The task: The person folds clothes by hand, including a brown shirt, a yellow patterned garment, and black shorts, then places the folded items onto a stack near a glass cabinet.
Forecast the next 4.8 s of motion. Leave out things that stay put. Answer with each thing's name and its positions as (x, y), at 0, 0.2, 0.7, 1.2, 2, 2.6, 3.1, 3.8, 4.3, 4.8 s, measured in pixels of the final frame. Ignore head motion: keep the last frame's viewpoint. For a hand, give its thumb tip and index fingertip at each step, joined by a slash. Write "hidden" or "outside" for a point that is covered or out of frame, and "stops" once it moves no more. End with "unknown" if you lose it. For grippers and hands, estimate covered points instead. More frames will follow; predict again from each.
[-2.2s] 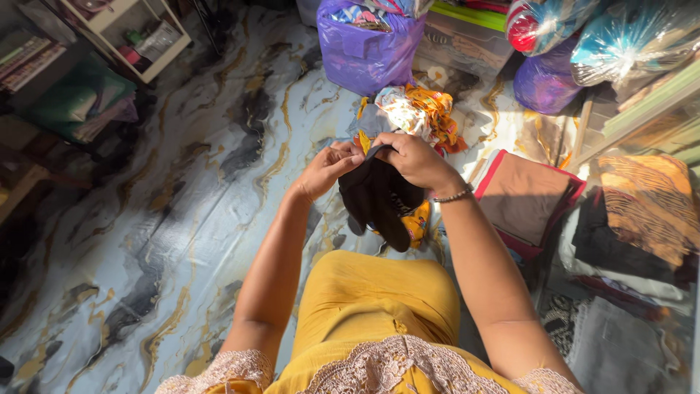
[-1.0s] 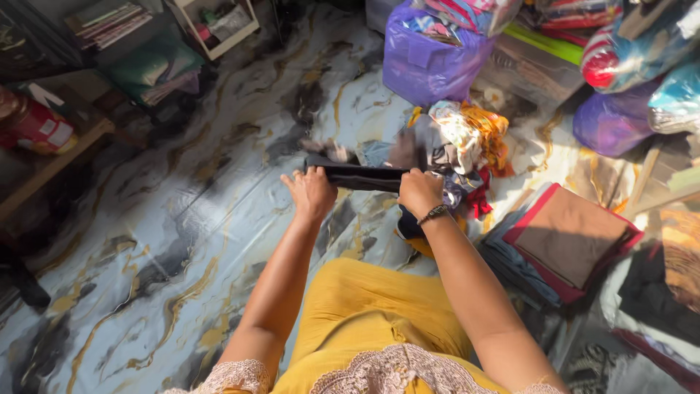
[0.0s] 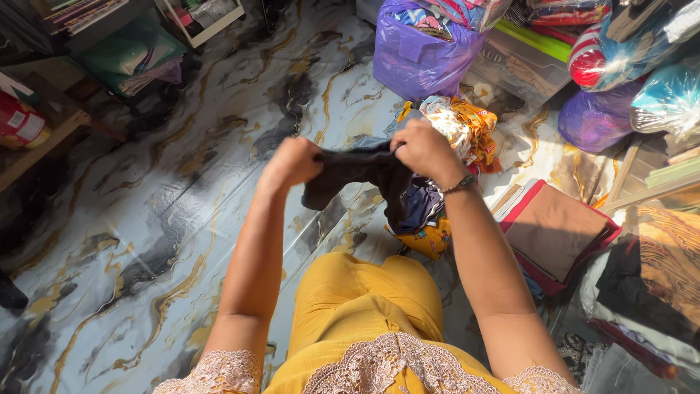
black shorts: (359, 172) (354, 163) (360, 155) (365, 166) (361, 174) (365, 170) (356, 173) (379, 193) (371, 176) (382, 232)
left hand: (317, 166)/(315, 156) (290, 142)/(270, 134) (317, 148)/(332, 144) (327, 146)/(332, 140) (315, 144)/(305, 137) (305, 138)/(299, 134) (338, 124)/(310, 105) (381, 153)/(380, 134) (369, 156)/(383, 146) (373, 181)/(385, 173)
right hand: (406, 146)/(397, 145) (435, 133)/(429, 125) (390, 147)/(393, 137) (410, 145)/(402, 138) (414, 148)/(425, 142) (425, 153)/(430, 138) (377, 180)/(366, 169) (390, 134)/(393, 122) (376, 168)/(374, 144) (379, 202)/(386, 183)

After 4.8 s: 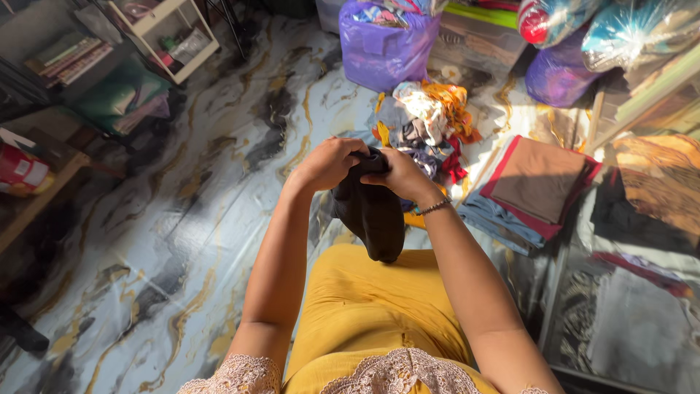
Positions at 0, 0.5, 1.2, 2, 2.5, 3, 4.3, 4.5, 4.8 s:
black shorts: (370, 208) (404, 216) (404, 195) (339, 232) (329, 243) (322, 241) (332, 237) (320, 243) (322, 242)
left hand: (354, 162)/(364, 154) (397, 179)/(394, 143) (389, 166)/(393, 151) (311, 237)/(303, 220) (303, 259)/(294, 240) (375, 256)/(374, 246) (302, 262)/(306, 261) (282, 262)/(281, 261) (317, 243)/(316, 240)
right hand: (363, 181)/(367, 164) (406, 180)/(409, 160) (409, 171)/(425, 160) (376, 221)/(380, 219) (385, 232)/(383, 226) (376, 248)/(377, 249) (391, 223)/(396, 226) (393, 237)/(393, 235) (373, 234)/(376, 240)

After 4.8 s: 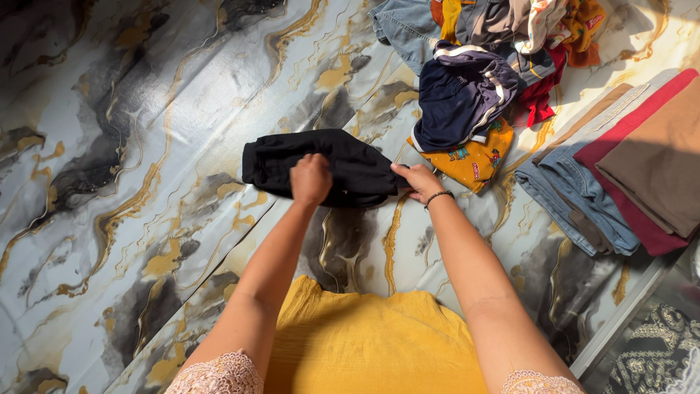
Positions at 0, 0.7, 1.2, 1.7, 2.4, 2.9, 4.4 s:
black shorts: (331, 167) (313, 167) (308, 165) (307, 165) (313, 162) (331, 163) (351, 180)
left hand: (324, 170)/(324, 165) (351, 168)/(349, 154) (369, 184)/(361, 175) (358, 172)/(356, 173) (380, 181)/(377, 164) (282, 168)/(271, 164) (290, 180)/(273, 154)
right hand: (397, 168)/(399, 175) (388, 170)/(393, 171) (372, 176)/(377, 176) (368, 176)/(369, 166) (401, 158)/(398, 155) (407, 160)/(417, 156) (420, 192)/(426, 176)

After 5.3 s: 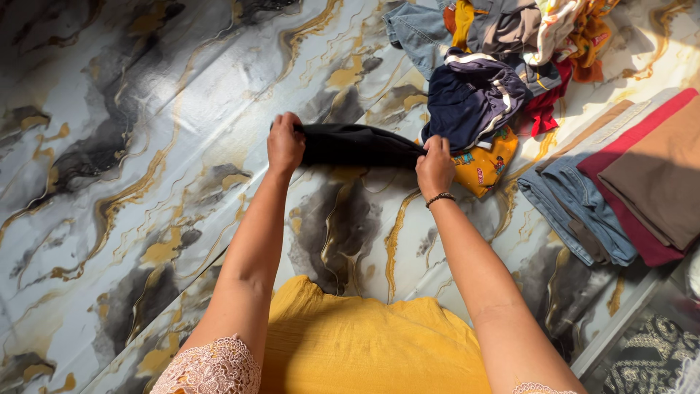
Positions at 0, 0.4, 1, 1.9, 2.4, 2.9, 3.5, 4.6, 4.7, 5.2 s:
black shorts: (359, 146) (346, 145) (350, 170) (349, 169) (341, 167) (358, 164) (362, 167) (387, 115) (388, 115) (369, 113)
navy garment with white trim: (472, 100) (472, 100) (472, 100) (472, 100) (472, 100) (472, 100) (472, 100) (461, 97) (458, 102) (436, 66)
left hand: (298, 134)/(297, 125) (281, 174)/(288, 167) (316, 202)/(314, 197) (286, 148)/(274, 134) (362, 194)/(356, 169) (330, 141)/(339, 153) (332, 170)/(315, 160) (378, 109)/(378, 115) (380, 106)/(380, 112) (363, 99)/(355, 106)
right hand: (424, 157)/(428, 147) (422, 167)/(418, 162) (407, 170)/(435, 163) (417, 150)/(434, 146) (403, 161)/(410, 156) (354, 160)/(378, 139) (394, 169)/(404, 165) (458, 129)/(486, 131) (451, 127)/(482, 132) (410, 71)/(416, 68)

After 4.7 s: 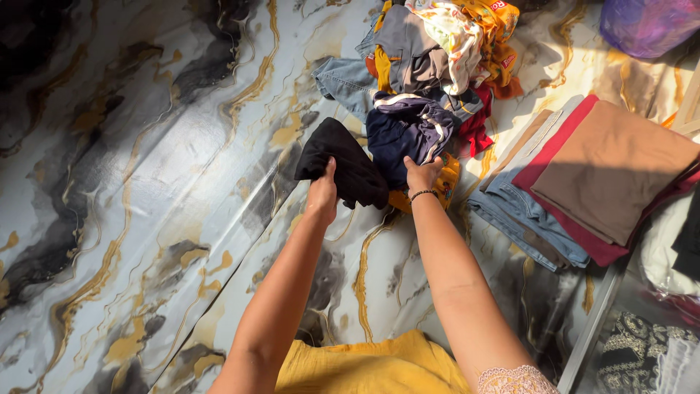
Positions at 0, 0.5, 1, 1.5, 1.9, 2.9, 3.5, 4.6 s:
black shorts: (342, 163) (322, 165) (373, 196) (397, 223) (394, 181) (369, 212) (373, 215) (343, 210)
navy garment with white trim: (408, 136) (376, 110) (309, 116) stops
left hand: (331, 158)/(335, 160) (313, 154)/(310, 159) (348, 180)/(357, 178) (384, 188)/(373, 187) (363, 184)/(374, 177) (364, 202)/(352, 211) (373, 201)/(364, 191) (333, 211)/(317, 203)
right hand: (408, 158)/(438, 158) (352, 121)/(358, 116) (412, 176)/(403, 170) (434, 210)/(427, 208) (430, 221)/(426, 196) (396, 207)/(398, 209) (388, 216)/(412, 210) (364, 209)/(379, 208)

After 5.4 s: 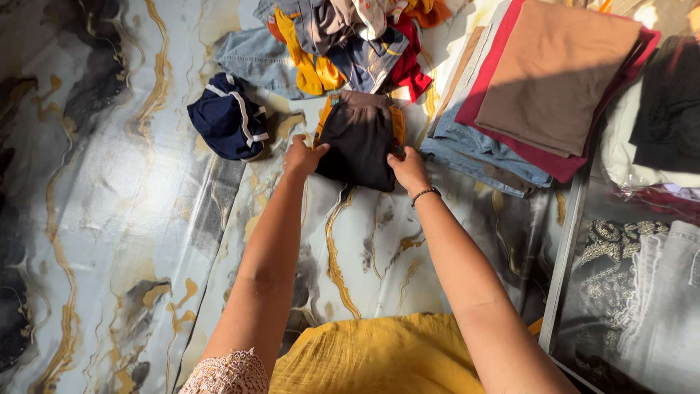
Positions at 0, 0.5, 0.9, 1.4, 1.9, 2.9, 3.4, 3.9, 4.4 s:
black shorts: (358, 142) (332, 136) (340, 143) stops
yellow patterned garment: (394, 126) (367, 134) (415, 144) stops
stack of folded clothes with brown shirt on top: (555, 79) (555, 79) (555, 79) (546, 87) (545, 90) (501, 134) (502, 140) (489, 140) (452, 154)
left hand: (326, 148)/(302, 137) (313, 145)/(294, 126) (408, 140)/(397, 127) (443, 153)/(419, 133) (440, 153)/(429, 155) (466, 131)/(457, 101) (520, 109)/(481, 61) (473, 121)/(433, 120) (436, 127)/(376, 118)
right hand: (390, 155)/(406, 146) (383, 164)/(388, 149) (458, 166)/(463, 161) (558, 168)/(600, 159) (555, 169)/(579, 158) (519, 169)/(597, 182) (531, 179)/(534, 211) (542, 174)/(548, 178) (527, 153)/(525, 164)

